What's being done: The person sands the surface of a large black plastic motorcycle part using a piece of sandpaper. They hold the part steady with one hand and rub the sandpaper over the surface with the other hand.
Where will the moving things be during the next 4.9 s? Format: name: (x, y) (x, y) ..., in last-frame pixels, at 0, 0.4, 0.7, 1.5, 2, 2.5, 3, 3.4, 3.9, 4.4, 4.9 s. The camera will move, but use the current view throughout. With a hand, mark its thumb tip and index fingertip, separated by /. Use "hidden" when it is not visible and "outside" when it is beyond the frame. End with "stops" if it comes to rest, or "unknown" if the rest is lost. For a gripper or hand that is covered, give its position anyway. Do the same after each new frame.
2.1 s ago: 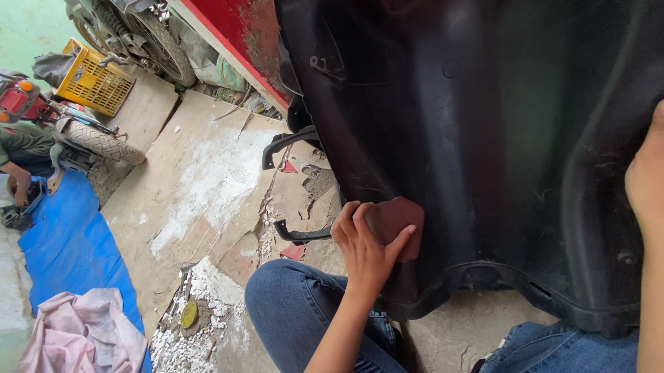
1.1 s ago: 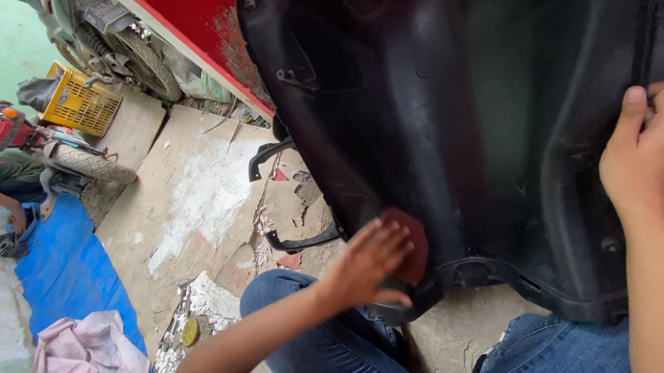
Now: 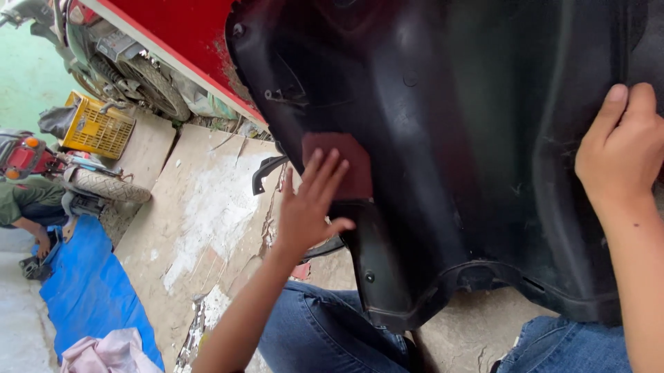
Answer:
reddish-brown sandpaper: (337, 167) (325, 165) (385, 235) (414, 276) (393, 229) (353, 166) (372, 159) (404, 217) (397, 193) (414, 228) (429, 207)
left hand: (360, 225)/(347, 163) (341, 219)/(329, 166) (379, 301)/(394, 239) (401, 341)/(417, 273) (397, 284)/(395, 229) (366, 211)/(355, 160) (388, 203)/(375, 150) (411, 271)/(405, 207) (409, 246)/(399, 182) (427, 293)/(416, 225) (428, 262)/(431, 199)
right hand: (619, 101)/(614, 121) (620, 99)/(618, 114) (609, 96)/(611, 115) (600, 96)/(602, 119) (598, 97)/(599, 119) (602, 94)/(603, 117) (602, 94)/(605, 115) (600, 102)/(598, 122) (593, 101)/(597, 121) (590, 99)/(594, 118) (587, 100)/(589, 120)

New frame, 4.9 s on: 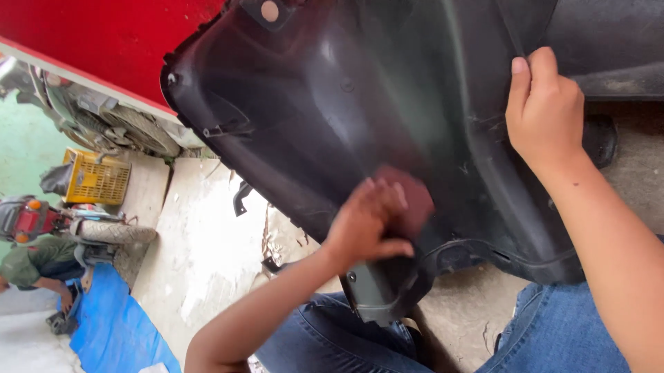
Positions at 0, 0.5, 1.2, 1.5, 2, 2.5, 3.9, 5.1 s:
reddish-brown sandpaper: (400, 200) (378, 158) (390, 217) (314, 157) (305, 153) (301, 139) (407, 203) (413, 117)
left hand: (409, 254)/(401, 193) (399, 205)/(375, 154) (410, 280)/(388, 215) (353, 207)/(324, 164) (344, 202)/(315, 158) (337, 172)/(305, 140) (417, 251)/(400, 194) (440, 171)/(416, 119)
right hand: (517, 69)/(526, 87) (519, 64)/(529, 82) (513, 68)/(524, 88) (518, 67)/(526, 83) (520, 65)/(529, 85) (521, 66)/(536, 75) (516, 67)/(530, 74) (517, 63)/(531, 70)

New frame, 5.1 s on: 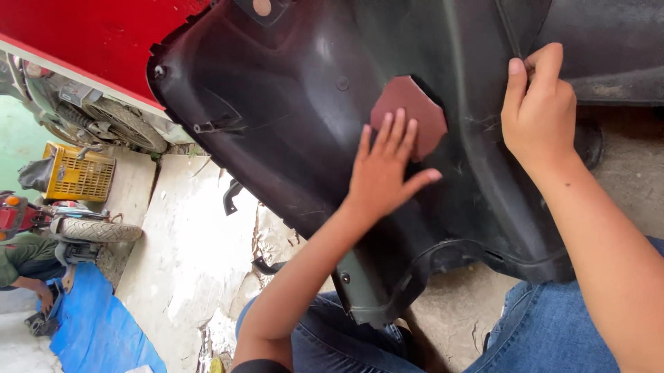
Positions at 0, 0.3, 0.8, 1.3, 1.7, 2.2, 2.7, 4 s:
reddish-brown sandpaper: (409, 117) (463, 183) (456, 176) (480, 215) (482, 199) (417, 96) (361, 77) (396, 98)
left hand: (435, 172)/(412, 119) (478, 254)/(457, 182) (494, 225)/(459, 171) (511, 280)/(474, 212) (511, 276)/(476, 204) (450, 151)/(413, 100) (391, 116)/(357, 78) (432, 122)/(393, 80)

